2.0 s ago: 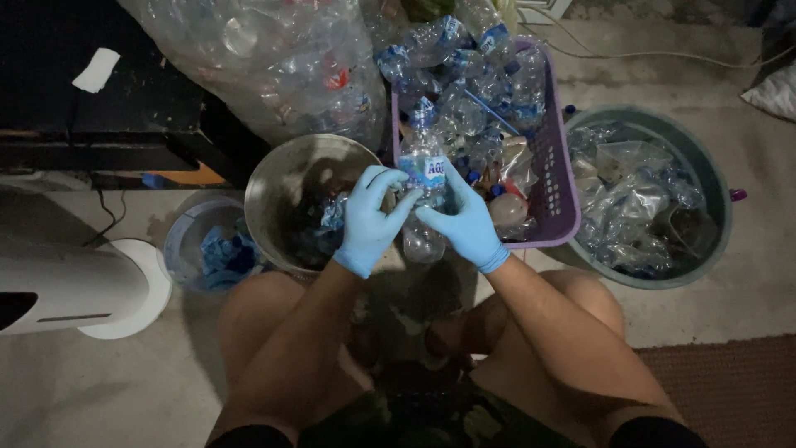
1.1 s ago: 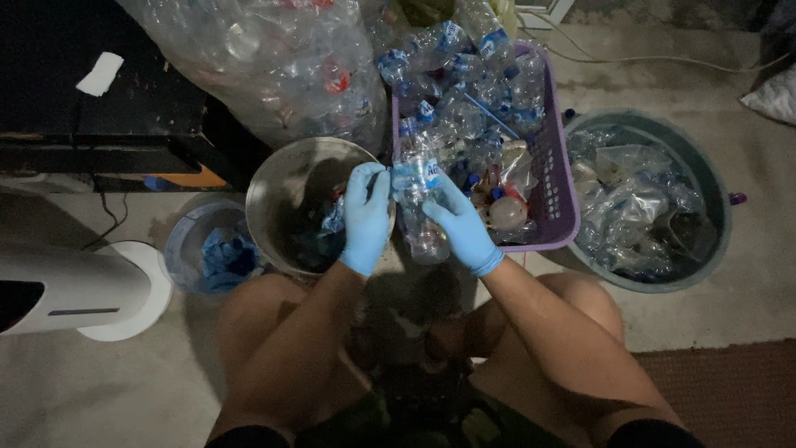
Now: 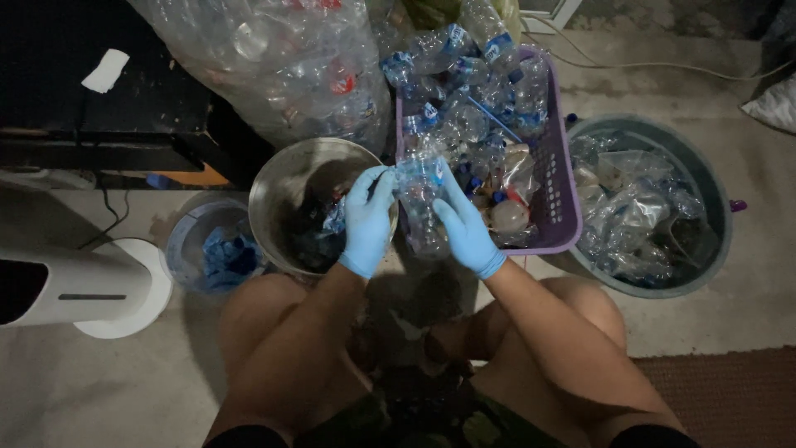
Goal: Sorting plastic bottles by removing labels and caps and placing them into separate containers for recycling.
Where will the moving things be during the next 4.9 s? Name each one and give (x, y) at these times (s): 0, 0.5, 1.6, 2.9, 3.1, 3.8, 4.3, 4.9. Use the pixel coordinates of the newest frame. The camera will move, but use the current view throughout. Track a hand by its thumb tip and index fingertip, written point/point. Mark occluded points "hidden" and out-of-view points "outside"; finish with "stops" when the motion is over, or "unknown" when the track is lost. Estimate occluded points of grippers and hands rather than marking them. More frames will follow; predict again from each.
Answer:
blue bottle label: (417, 175) (417, 174) (414, 171) (413, 173) (412, 173) (409, 172) (405, 177) (397, 174)
right hand: (435, 198)/(440, 160) (411, 220)/(436, 169) (418, 218)/(441, 161) (432, 210)/(441, 163) (431, 210)/(440, 163) (442, 205)/(443, 165) (403, 221)/(435, 163) (417, 212)/(428, 167)

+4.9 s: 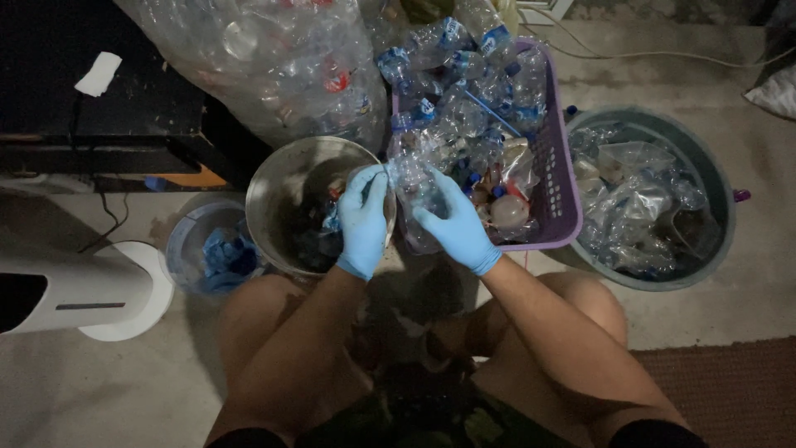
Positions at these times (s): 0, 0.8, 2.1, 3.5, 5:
clear plastic water bottle: (415, 189) (416, 190) (419, 190) (410, 212) (412, 209)
left hand: (382, 172)/(380, 165) (378, 167)/(377, 162) (394, 170)/(390, 165) (366, 153)/(408, 125) (433, 173)/(423, 166)
right hand: (414, 211)/(424, 165) (414, 211)/(431, 168) (426, 193)/(414, 168) (432, 217)/(401, 204) (392, 235)/(390, 216)

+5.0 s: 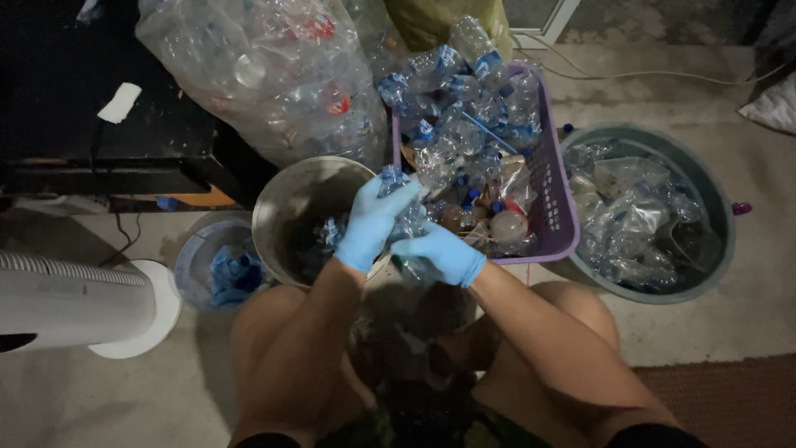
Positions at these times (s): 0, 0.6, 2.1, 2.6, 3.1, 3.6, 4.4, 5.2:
clear plastic water bottle: (408, 221) (401, 212) (393, 212) (398, 219) (396, 221) (448, 158) (663, 201) (639, 229)
left hand: (425, 187)/(416, 181) (413, 178)/(403, 179) (399, 177)/(392, 172) (404, 188)/(392, 191) (398, 188)/(391, 188) (416, 180)/(398, 163) (417, 216)/(405, 195) (418, 213)/(403, 186)
right hand: (389, 247)/(388, 229) (387, 234)/(398, 222) (385, 252)/(388, 233) (393, 248)/(407, 235) (394, 254)/(405, 240) (436, 198)/(451, 191) (631, 192)/(629, 201) (624, 249)/(626, 256)

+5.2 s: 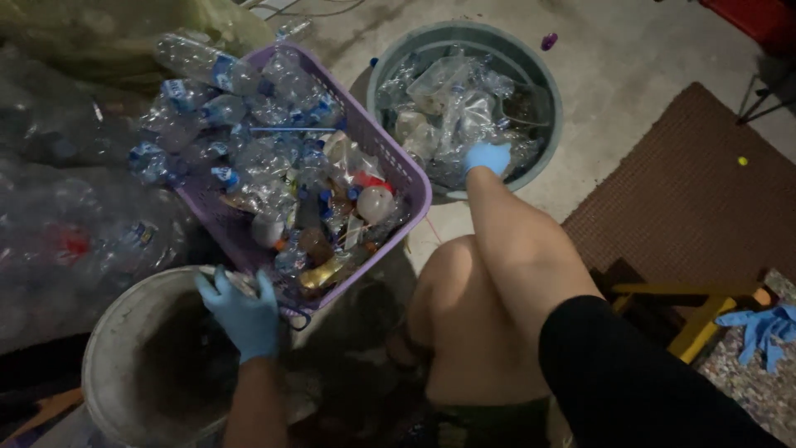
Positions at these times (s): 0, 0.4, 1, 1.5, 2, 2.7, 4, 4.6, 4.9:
left hand: (262, 273)/(222, 264) (253, 273)/(210, 273) (251, 271)/(195, 273) (256, 274)/(192, 274) (254, 268)/(193, 273) (249, 277)/(219, 274) (145, 311)/(127, 311) (129, 310)/(132, 306) (128, 348)/(115, 333)
right hand: (477, 150)/(483, 154) (461, 105)/(480, 94) (324, 162)/(328, 145) (315, 188)/(322, 148) (296, 191)/(303, 162) (276, 187)/(266, 172) (226, 406)/(220, 348) (224, 424)/(220, 386) (222, 389)/(214, 343)

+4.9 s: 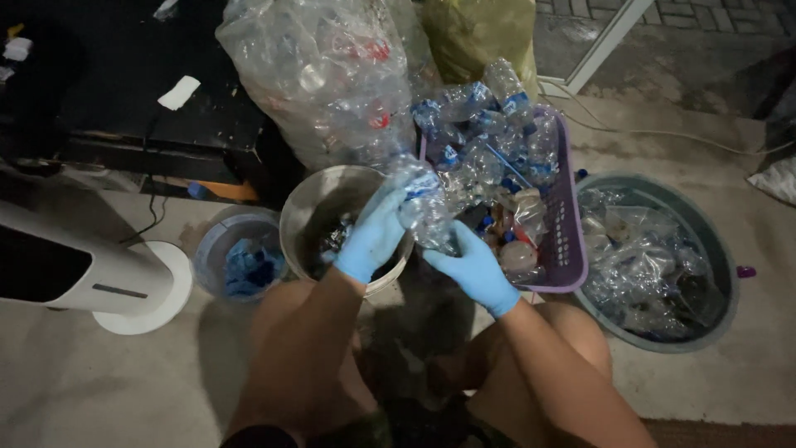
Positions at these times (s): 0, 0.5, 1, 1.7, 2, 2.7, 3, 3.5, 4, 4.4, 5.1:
crumpled clear bottle with blue label: (423, 203) (385, 197) (377, 195) (377, 193) (379, 192) (391, 199) (387, 209) (378, 207) (379, 208) (380, 207) (373, 205)
dark-handled scissors: hidden hidden (430, 249) (435, 236) (445, 201) (427, 235) (427, 255) (426, 244) stops
left hand: (408, 188)/(408, 175) (366, 174)/(376, 162) (357, 175)/(371, 162) (352, 173)/(369, 162) (358, 169)/(363, 159) (369, 172)/(377, 160) (378, 175)/(389, 169) (359, 167)/(393, 165) (365, 170)/(395, 174) (367, 169)/(398, 167) (381, 174)/(376, 171)
right hand: (420, 255)/(429, 229) (443, 264)/(453, 255) (438, 264)/(443, 254) (437, 255)/(444, 247) (438, 223)/(441, 201) (417, 247)/(414, 215) (409, 272)/(411, 235) (434, 262)/(410, 258) (429, 258)/(414, 263) (423, 259)/(412, 266) (429, 261)/(420, 271)

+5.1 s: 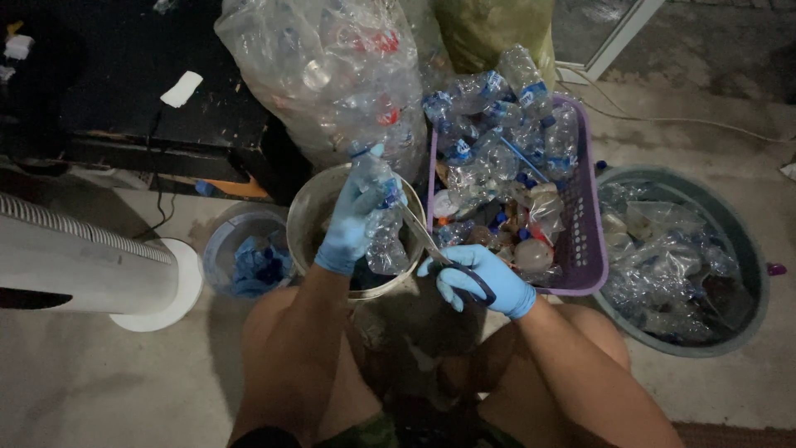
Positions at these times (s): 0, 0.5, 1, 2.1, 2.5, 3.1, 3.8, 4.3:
crumpled clear bottle with blue label: (382, 210) (382, 210) (373, 207) (405, 228) (424, 229) (440, 213) stops
dark-handled scissors: (440, 256) (439, 258) (464, 224) hidden hidden hidden hidden hidden
left hand: (390, 179)/(384, 174) (385, 182)/(378, 176) (386, 162)/(391, 176) (404, 204)/(407, 186) (421, 210)/(396, 167) (433, 221)/(433, 211) (431, 218)/(433, 209) (413, 206)/(411, 205)
right hand: (441, 273)/(432, 282) (432, 281)/(427, 280) (451, 247)/(456, 238) (444, 225)/(438, 202) (435, 237)/(428, 206) (441, 224)/(467, 184) (443, 222)/(457, 194) (443, 225)/(453, 194)

